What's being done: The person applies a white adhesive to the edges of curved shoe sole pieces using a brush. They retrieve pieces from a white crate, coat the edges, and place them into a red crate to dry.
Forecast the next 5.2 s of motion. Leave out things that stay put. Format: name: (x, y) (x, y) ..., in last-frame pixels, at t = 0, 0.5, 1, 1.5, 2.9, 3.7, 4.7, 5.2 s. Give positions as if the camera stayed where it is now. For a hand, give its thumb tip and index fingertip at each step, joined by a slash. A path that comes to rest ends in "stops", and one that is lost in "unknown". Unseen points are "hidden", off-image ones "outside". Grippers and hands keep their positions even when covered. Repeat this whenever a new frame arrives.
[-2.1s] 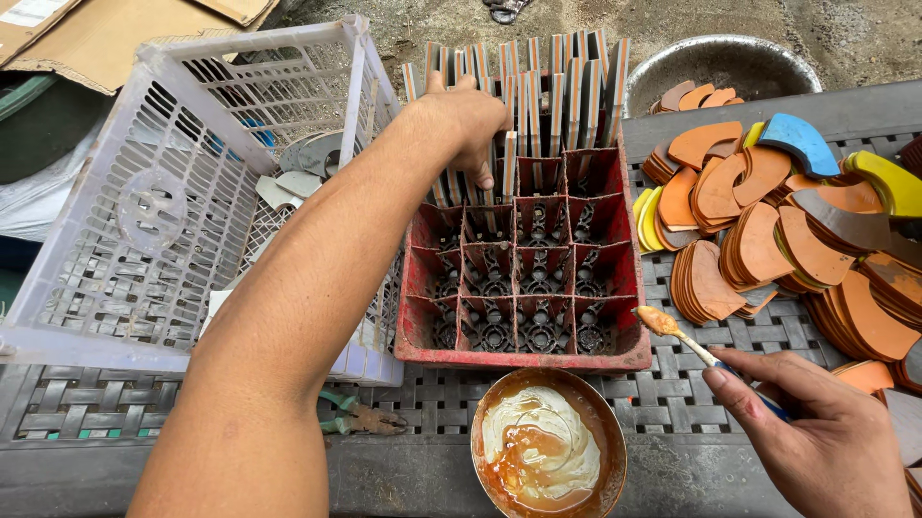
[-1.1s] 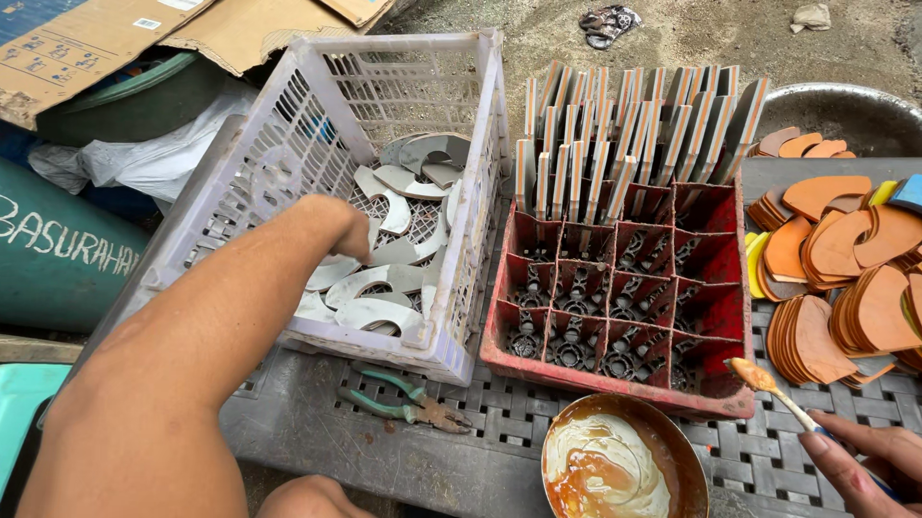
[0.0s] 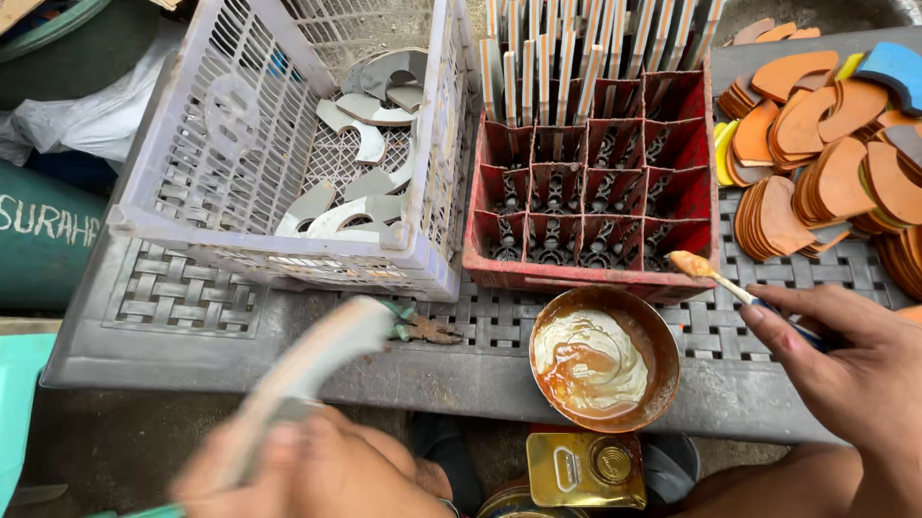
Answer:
toothbrush with adhesive-coated head: (735, 291) (651, 344) (658, 347) (601, 394) (594, 363) (589, 397) (750, 377) (573, 438)
round metal bowl of adhesive: (604, 358) (604, 358) (604, 358) (563, 405) (588, 363) stops
curved grey sole piece: (295, 377) (449, 434) (507, 456) (462, 438) (508, 398) stops
left hand: (303, 421)/(297, 404) (429, 487)/(426, 449) (495, 499)/(509, 468) (490, 469)/(482, 434) (570, 437)/(514, 393) (569, 437)/(514, 391) (575, 439)/(518, 391) (577, 440)/(518, 390)
right hand: (747, 316)/(755, 295) (668, 361)/(683, 343) (656, 377)/(679, 378) (625, 425)/(636, 412) (619, 383)/(605, 371) (601, 399)/(593, 393) (744, 445)/(740, 403) (593, 475)/(590, 449)

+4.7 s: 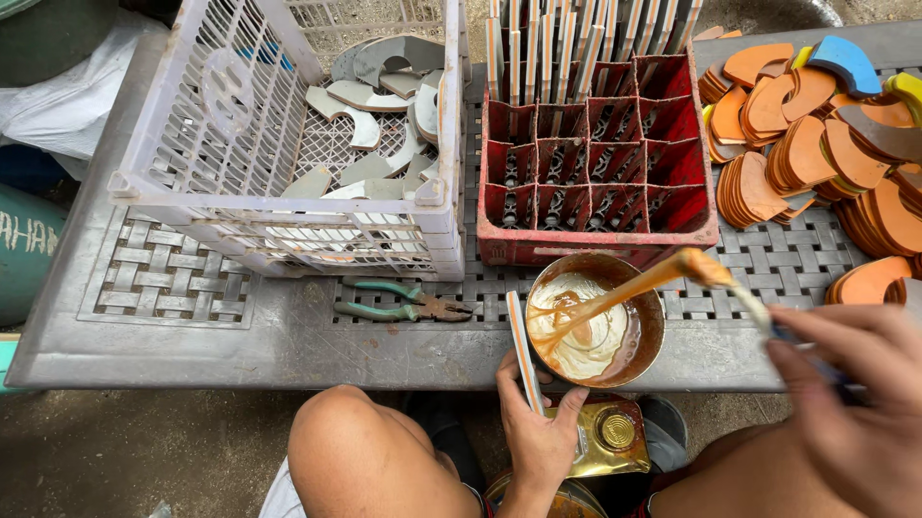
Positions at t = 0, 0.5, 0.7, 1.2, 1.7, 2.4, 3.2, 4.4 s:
toothbrush with adhesive-coated head: (749, 302) (588, 387) (604, 387) (622, 363) (641, 338) (601, 390) (671, 381) (592, 242)
curved grey sole piece: (524, 357) (522, 354) (526, 355) (482, 364) (485, 367) (528, 359) (528, 363) (524, 292)
left hand: (591, 387)/(529, 352) (591, 388)/(528, 351) (592, 388)/(529, 353) (531, 392)/(501, 379) (496, 402)/(503, 388) (595, 390)/(544, 364) (587, 388)/(540, 359) (538, 322)/(536, 319)
right hand: (749, 363)/(743, 326) (611, 417)/(604, 396) (649, 409)/(633, 401) (827, 313)/(806, 300) (686, 360)/(658, 356) (633, 406)/(626, 386) (713, 396)/(713, 387) (608, 285)/(599, 246)

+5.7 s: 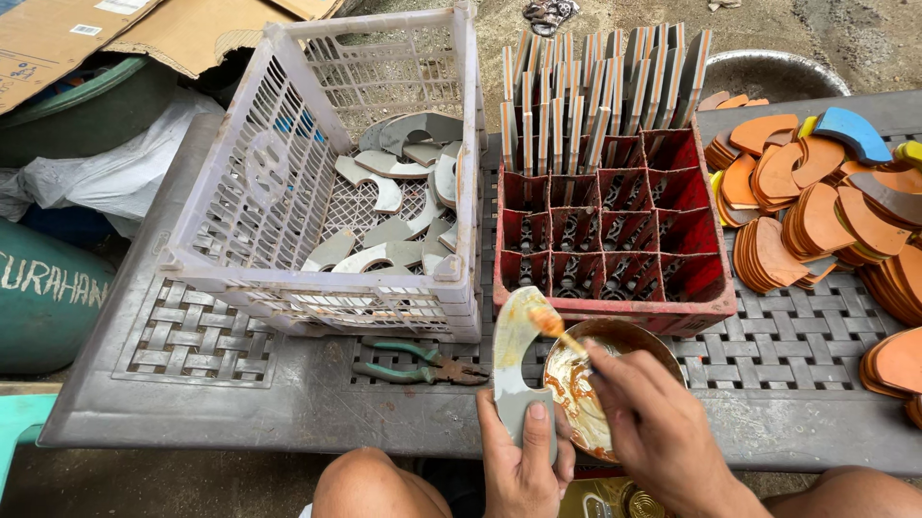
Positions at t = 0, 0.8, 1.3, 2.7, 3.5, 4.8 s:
toothbrush with adhesive-coated head: (573, 345) (562, 399) (598, 387) (547, 365) (597, 342) (623, 354)
curved grey sole piece: (511, 363) (526, 377) (534, 384) (505, 366) (534, 355) (562, 398)
left hand: (537, 405)/(533, 397) (537, 420)/(533, 411) (545, 423)/(540, 414) (526, 409)/(520, 399) (488, 397)/(505, 347) (489, 414)/(523, 389)
right hand: (602, 380)/(597, 341) (633, 422)/(579, 373) (664, 421)/(605, 376) (584, 399)/(570, 355) (651, 384)/(614, 343) (689, 381)/(648, 343)

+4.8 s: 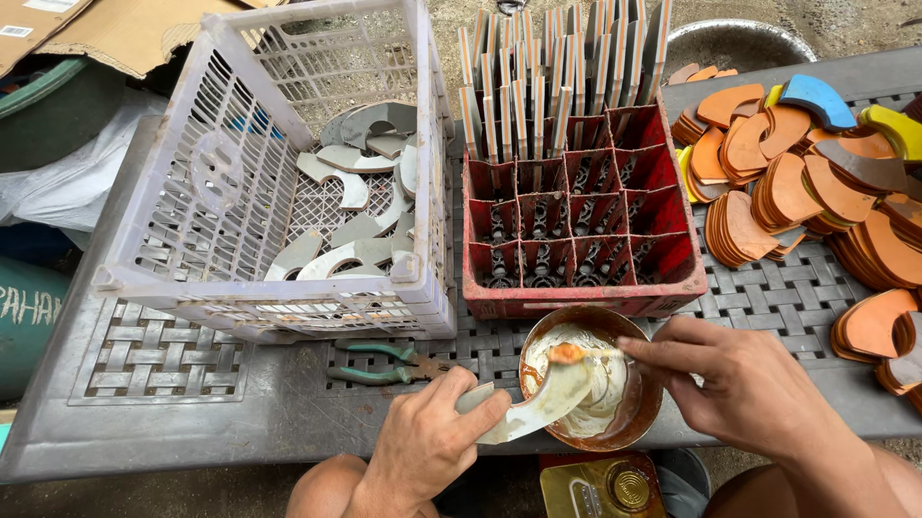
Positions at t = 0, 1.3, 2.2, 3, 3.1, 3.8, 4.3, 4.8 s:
toothbrush with adhesive-coated head: (605, 354) (550, 402) (573, 412) (568, 363) (548, 387) (586, 369) (711, 254) (822, 221)
curved grey sole piece: (545, 403) (503, 369) (497, 376) (498, 373) (498, 373) (518, 377) (529, 403) (612, 265)
left hand: (470, 424)/(503, 397) (461, 412)/(477, 367) (458, 408)/(469, 363) (453, 408)/(467, 362) (453, 409)/(469, 362) (458, 413)/(477, 366) (463, 421)/(472, 382) (523, 348)/(471, 258)
right hand: (673, 379)/(630, 342) (617, 426)/(573, 383) (641, 432)/(587, 393) (624, 409)/(583, 369) (621, 420)/(575, 379) (653, 376)/(621, 342) (719, 290)/(722, 264) (841, 262)/(848, 237)

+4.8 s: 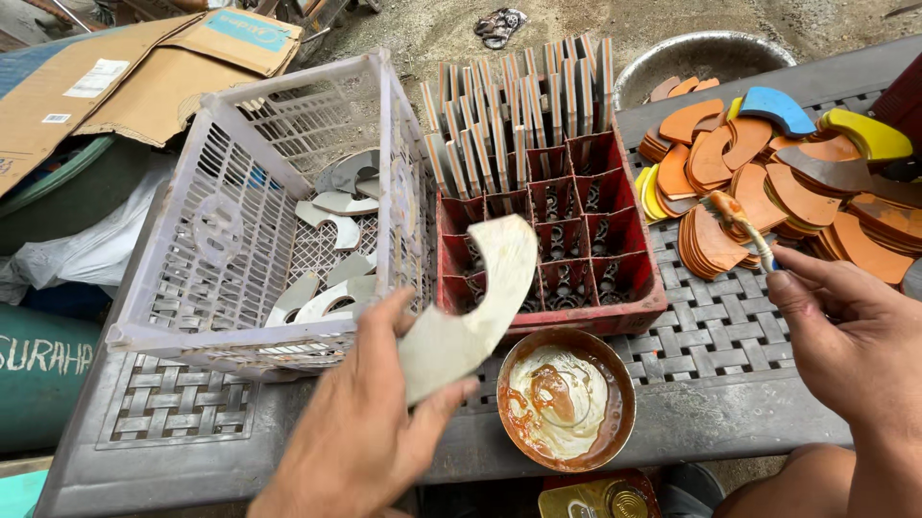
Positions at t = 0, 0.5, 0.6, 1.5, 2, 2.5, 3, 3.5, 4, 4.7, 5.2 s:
toothbrush with adhesive-coated head: (755, 237) (768, 228) (761, 230) (733, 259) (722, 265) (715, 269) (708, 275) (708, 271) (676, 291) (676, 295) (626, 336)
curved grey sole piece: (483, 312) (540, 115) (545, 115) (559, 124) (556, 143) (563, 158) (569, 149) stops
curved grey sole piece: hidden hidden hidden hidden hidden hidden hidden hidden (283, 309) (293, 255) (477, 431)
left hand: (458, 379)/(409, 301) (529, 112)/(526, 73) (532, 106)/(529, 69) (555, 100)/(564, 76) (567, 110)/(563, 91) (567, 159)/(552, 139) (569, 150)/(569, 95) (542, 154)/(537, 97) (315, 282)/(318, 276) (292, 275)/(288, 252) (484, 417)/(481, 364)
right hand: (775, 276)/(781, 251) (790, 271)/(794, 245) (788, 275)/(789, 248) (758, 291)/(753, 277) (748, 294)/(738, 274) (742, 301)/(733, 278) (732, 303)/(721, 284) (736, 303)/(728, 281) (707, 321)/(698, 299) (702, 323)/(695, 298) (653, 360)/(652, 342)

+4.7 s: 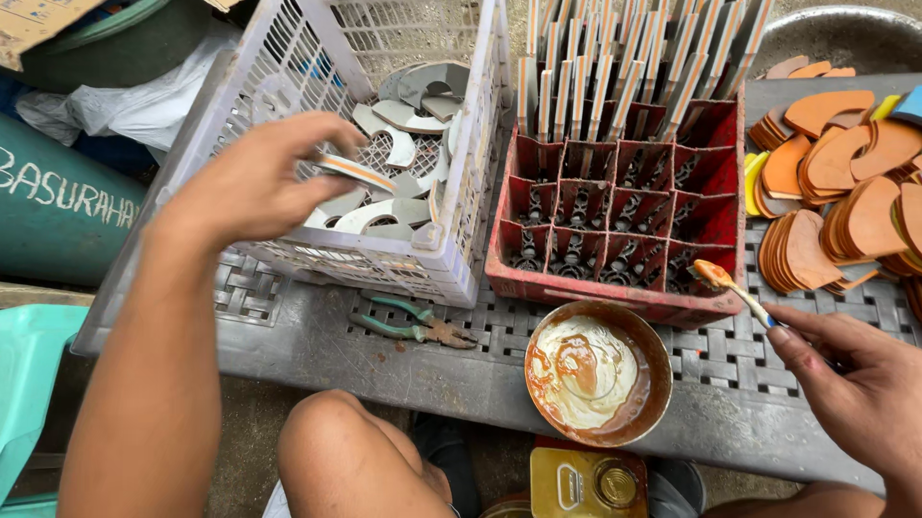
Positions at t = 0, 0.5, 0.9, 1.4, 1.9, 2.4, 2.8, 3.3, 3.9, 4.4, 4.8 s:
toothbrush with adhesive-coated head: (752, 302) (686, 334) (644, 373) (615, 374) (589, 386) (593, 425) (767, 410) (633, 454) (594, 356) (592, 338) (580, 344)
curved grey sole piece: (350, 171) (502, 392) (482, 355) (500, 477) (519, 474) (515, 460) (517, 474) (507, 471) (503, 375) (499, 370) (486, 364)
left hand: (345, 193)/(345, 166) (511, 380)/(520, 327) (500, 432)/(493, 369) (494, 516)/(475, 460) outside/(493, 463) (520, 507)/(497, 446) outside/(493, 460) outside/(483, 454) (500, 424)/(508, 394) (506, 422)/(508, 387) (497, 421)/(494, 383)
right hand: (774, 339)/(773, 311) (711, 367)/(713, 347) (678, 395)/(678, 376) (641, 413)/(636, 390) (621, 406)/(608, 387) (619, 433)/(624, 436) (753, 457)/(727, 428) (681, 495)/(652, 473) (623, 397)/(620, 361) (603, 383)/(599, 351) (590, 385)/(590, 352)

